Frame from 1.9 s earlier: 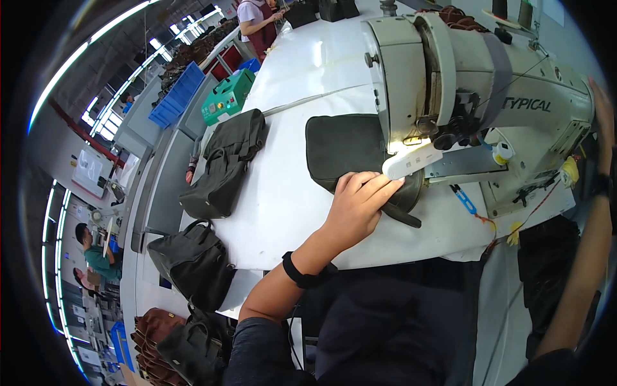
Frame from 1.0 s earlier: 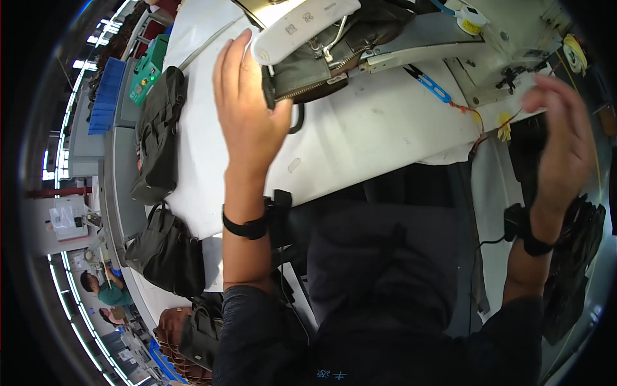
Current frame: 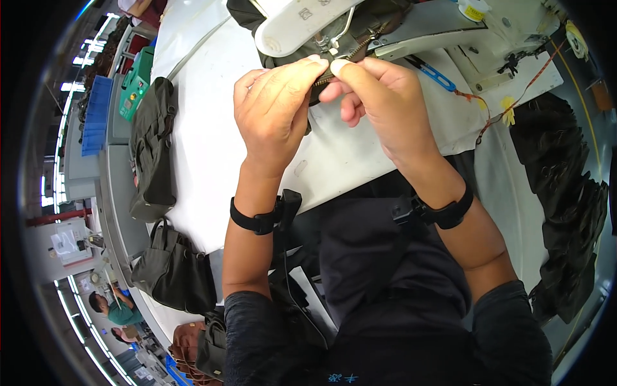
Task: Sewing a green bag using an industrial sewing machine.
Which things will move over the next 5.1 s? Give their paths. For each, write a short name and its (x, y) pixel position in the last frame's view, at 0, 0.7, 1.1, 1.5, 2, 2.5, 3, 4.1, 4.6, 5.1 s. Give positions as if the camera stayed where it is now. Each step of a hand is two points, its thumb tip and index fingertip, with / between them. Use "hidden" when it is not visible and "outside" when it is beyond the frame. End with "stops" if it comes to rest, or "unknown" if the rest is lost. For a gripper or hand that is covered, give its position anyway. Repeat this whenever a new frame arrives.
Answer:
dark green zippered handbag: (304, 50) (301, 53) (299, 52) (296, 56) (297, 58) (288, 52) (279, 43) (274, 40) (297, 51) (287, 46)
left hand: (305, 82)/(320, 65) (313, 81)/(326, 66) (308, 83)/(324, 66) (303, 88)/(324, 70) (304, 87)/(322, 73) (310, 81)/(321, 68) (308, 78)/(318, 68) (307, 75)/(318, 64) (308, 74)/(315, 62) (317, 116)/(292, 51)
right hand: (340, 65)/(334, 83) (347, 63)/(346, 80) (339, 68)/(336, 85) (337, 73)/(343, 89) (339, 73)/(348, 91) (340, 65)/(349, 85) (344, 64)/(341, 83) unknown

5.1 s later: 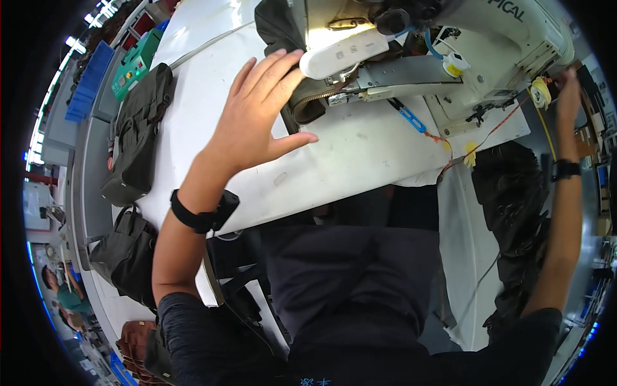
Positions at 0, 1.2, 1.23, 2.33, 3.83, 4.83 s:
dark green zippered handbag: (299, 69) (208, 127) (211, 132) (221, 146) (155, 143) (210, 152)
blue thread snips: (409, 116) (409, 116) (409, 116) (322, 139) (402, 121) (405, 124)
left hand: (308, 134)/(303, 75) (237, 159)/(258, 124) (241, 168)/(268, 132) (277, 188)/(292, 163) (146, 204)/(103, 199) (145, 202)/(148, 172)
right hand: (565, 65)/(559, 65) (579, 77)/(569, 69) (582, 94)/(571, 82) (321, 142)/(336, 154) (404, 126)/(407, 117) (407, 125)/(408, 119)

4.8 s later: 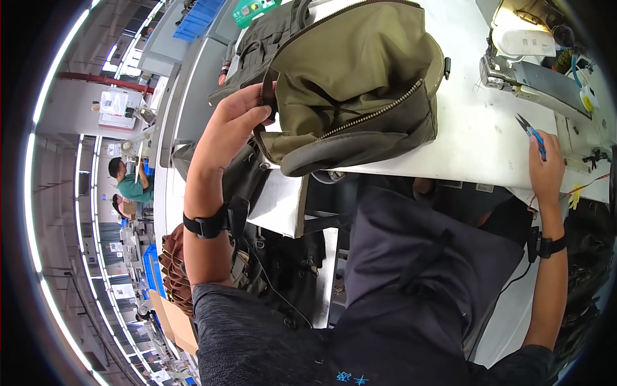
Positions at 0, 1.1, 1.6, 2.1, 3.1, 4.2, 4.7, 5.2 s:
dark green zippered handbag: (352, 87) (362, 82) (375, 83) (386, 81) outside stops
dark green handbag with gold label: (246, 72) (246, 72) (246, 72) (246, 72) (246, 72) (243, 86) (295, 48) (339, 72)
left hand: (266, 112)/(277, 86) (296, 157)/(290, 103) (307, 125)/(301, 100) (321, 92)/(319, 101) outside (279, 66)/(268, 63) (301, 89)/(304, 68) (367, 137)/(364, 117)
right hand: (535, 138)/(537, 133) (534, 141)/(538, 136) (535, 139)/(538, 135) (534, 139)/(537, 134) (530, 162)/(538, 150) (536, 142)/(538, 138) stops

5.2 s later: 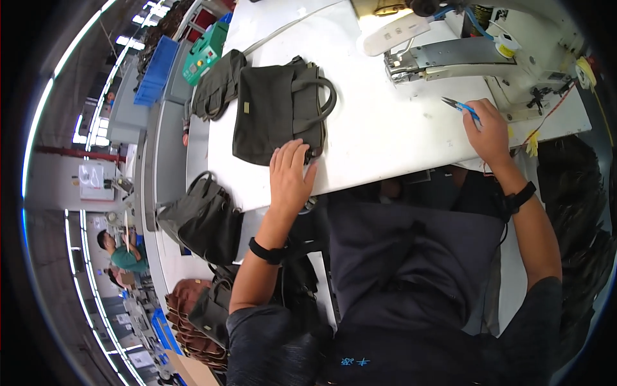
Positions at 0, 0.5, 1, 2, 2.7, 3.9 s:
dark green handbag with gold label: (277, 113) (276, 126) stops
left hand: (314, 163)/(306, 146) (334, 176)/(311, 191) (364, 240)/(331, 216) (336, 268)/(340, 259) (358, 209)/(347, 205) (384, 216)/(355, 199)

